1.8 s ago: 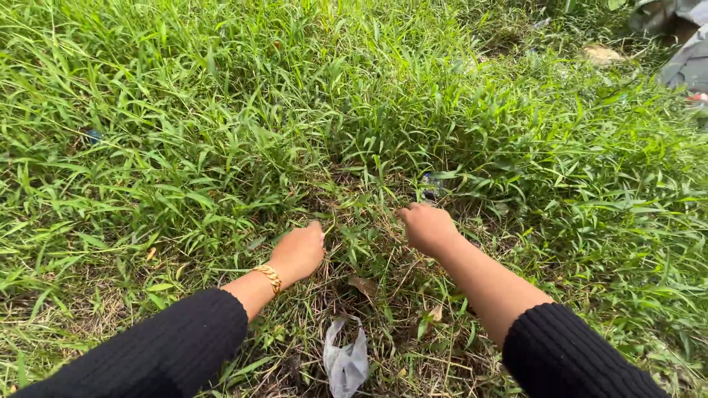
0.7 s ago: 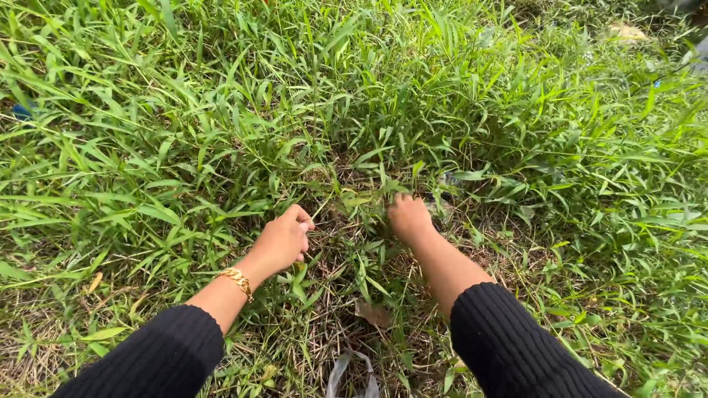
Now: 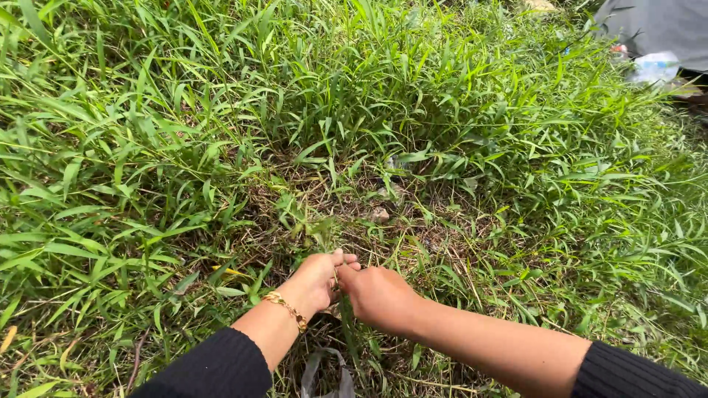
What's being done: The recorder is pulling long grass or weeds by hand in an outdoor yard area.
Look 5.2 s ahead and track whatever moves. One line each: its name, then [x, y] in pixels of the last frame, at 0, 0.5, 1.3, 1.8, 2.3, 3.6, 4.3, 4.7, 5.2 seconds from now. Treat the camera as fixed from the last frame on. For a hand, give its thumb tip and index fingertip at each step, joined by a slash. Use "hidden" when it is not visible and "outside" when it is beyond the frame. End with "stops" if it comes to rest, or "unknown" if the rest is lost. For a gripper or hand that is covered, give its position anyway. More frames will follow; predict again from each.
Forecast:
bunch of pulled grass: [335, 271] [335, 272] [242, 231] [198, 227] [268, 199] outside [151, 223] [211, 205] [132, 186]
left hand: [342, 250]/[359, 263] [339, 272]/[347, 282] [241, 236]/[250, 253] [197, 231]/[202, 240] [276, 202]/[284, 223] outside/[3, 230] [154, 232]/[161, 239] [210, 184]/[225, 217] [83, 132]/[155, 160]
right hand: [351, 290]/[347, 282] [381, 359]/[374, 344] [338, 173]/[342, 178] [339, 194]/[336, 190] [273, 200]/[268, 193] [258, 204]/[258, 182] [271, 230]/[261, 228] [333, 188]/[333, 212] [115, 154]/[121, 111]

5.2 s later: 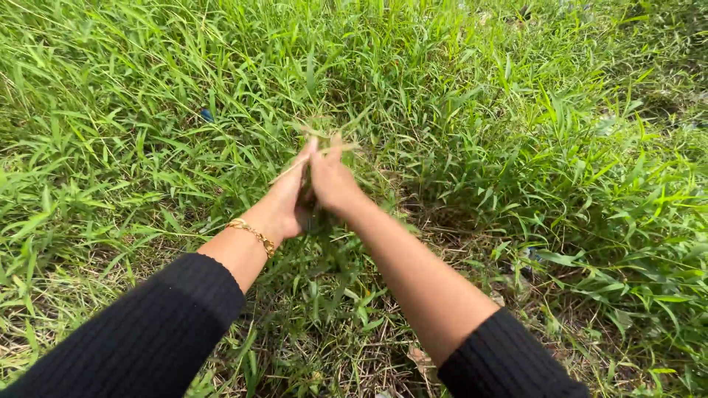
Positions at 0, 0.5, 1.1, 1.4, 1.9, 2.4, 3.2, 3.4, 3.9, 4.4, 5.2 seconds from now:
bunch of pulled grass: [313, 182] [260, 205] [286, 215] [319, 215] [366, 245] [381, 238] [159, 159] [135, 185] [185, 191] [226, 208] [257, 199]
left hand: [309, 140]/[335, 170] [255, 194]/[264, 199] [288, 212]/[295, 214] [320, 203]/[325, 224] [372, 231]/[374, 244] [401, 222]/[406, 231] [183, 134]/[178, 155] [159, 163]/[157, 186] [207, 187]/[199, 202] [233, 206]/[238, 212] [259, 181]/[267, 198]
right hand: [312, 159]/[327, 134] [378, 214]/[389, 204] [399, 239]/[407, 251] [402, 246]/[405, 254] [519, 313]/[511, 327] [396, 199]/[393, 207] [303, 286]/[293, 280] [294, 276]/[282, 245] [290, 277]/[303, 289] [381, 300]/[367, 288] [271, 246]/[283, 185]

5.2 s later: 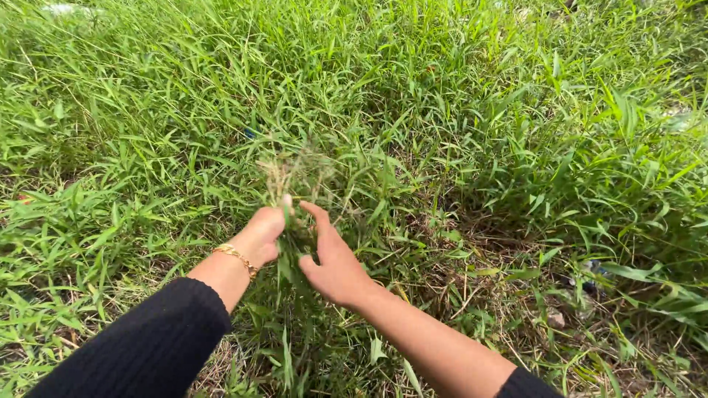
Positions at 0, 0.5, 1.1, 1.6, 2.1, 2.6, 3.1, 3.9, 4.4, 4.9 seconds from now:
bunch of pulled grass: [288, 216] [207, 202] [245, 220] [281, 223] [318, 265] [415, 336] [619, 303] outside hidden hidden
left hand: [288, 198]/[297, 214] [211, 166]/[219, 185] [262, 193]/[259, 219] [301, 203]/[296, 226] [326, 221]/[318, 234] [387, 290]/[418, 297] [581, 323]/[583, 324] outside outside outside
right hand: [302, 261]/[310, 201] [397, 237]/[397, 214] [387, 265]/[388, 263] [410, 278]/[420, 299] [520, 294]/[517, 325] [418, 339]/[434, 318] [610, 314]/[608, 309] outside outside outside

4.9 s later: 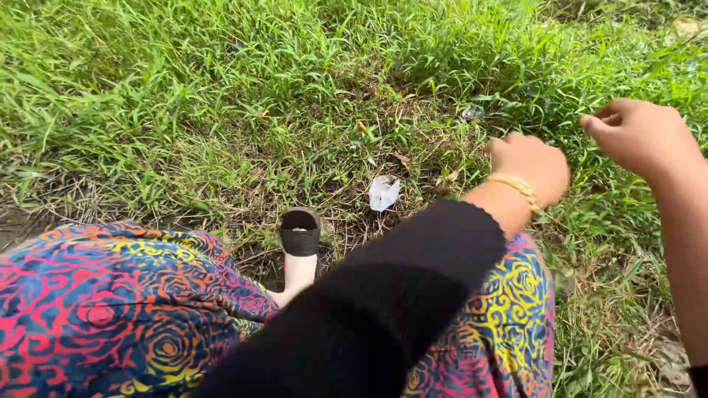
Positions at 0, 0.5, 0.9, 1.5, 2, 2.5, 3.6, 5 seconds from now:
handful of long grass stems: hidden hidden hidden hidden [324, 101] [322, 138] [321, 122] [218, 109]
left hand: [553, 177]/[542, 168] [276, 63]/[267, 42] [233, 103]/[225, 87] [224, 134]/[220, 120] [206, 147]/[203, 139] [235, 138]/[232, 131] [300, 121]/[300, 106] [215, 122]/[220, 134]
right hand: [585, 125]/[602, 123] [440, 108]/[450, 92] [410, 111]/[420, 91] [324, 132]/[322, 126] [314, 132]/[311, 111] [331, 151]/[332, 155] [324, 131]/[333, 129] [364, 107]/[368, 106]

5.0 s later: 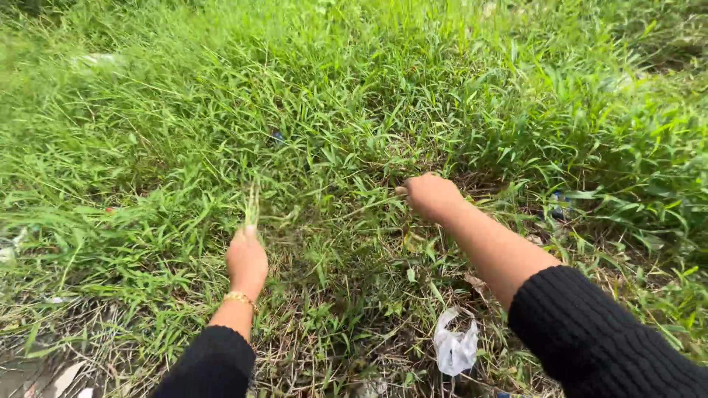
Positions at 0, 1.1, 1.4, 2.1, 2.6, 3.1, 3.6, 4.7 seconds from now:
handful of long grass stems: [252, 216] outside outside outside hidden hidden hidden hidden
left hand: [249, 229]/[254, 240] outside outside outside/[699, 349] outside [543, 180]/[590, 197] [562, 236]/[558, 230] [547, 259]/[542, 258]
right hand: [413, 199]/[417, 197] outside outside outside [670, 192]/[632, 191] [568, 222]/[566, 195] outside outside/[704, 337]

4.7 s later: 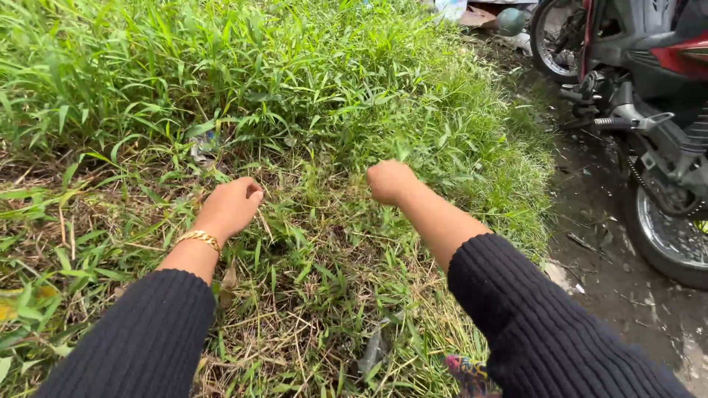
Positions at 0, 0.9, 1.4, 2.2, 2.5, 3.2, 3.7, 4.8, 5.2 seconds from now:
small tuft of weeds: [374, 177] [402, 218] [408, 223] [355, 268] [383, 168] [448, 307] hidden hidden hidden
small sprig of grass: hidden hidden hidden hidden hidden hidden hidden [340, 171] [415, 140]
left hand: [257, 197]/[255, 198] [243, 203]/[247, 206] [261, 206]/[259, 205] [292, 232]/[294, 231] [313, 213]/[303, 212] [406, 286]/[395, 263] [330, 221]/[316, 199] [193, 217]/[181, 203] [198, 212]/[186, 197]
right hand: [385, 189]/[382, 191] [403, 221]/[408, 220] [427, 230]/[424, 228] [350, 276]/[357, 288] [374, 167]/[385, 186] [455, 341]/[482, 309] [416, 222]/[423, 210] [341, 176]/[341, 184] [407, 147]/[409, 151]

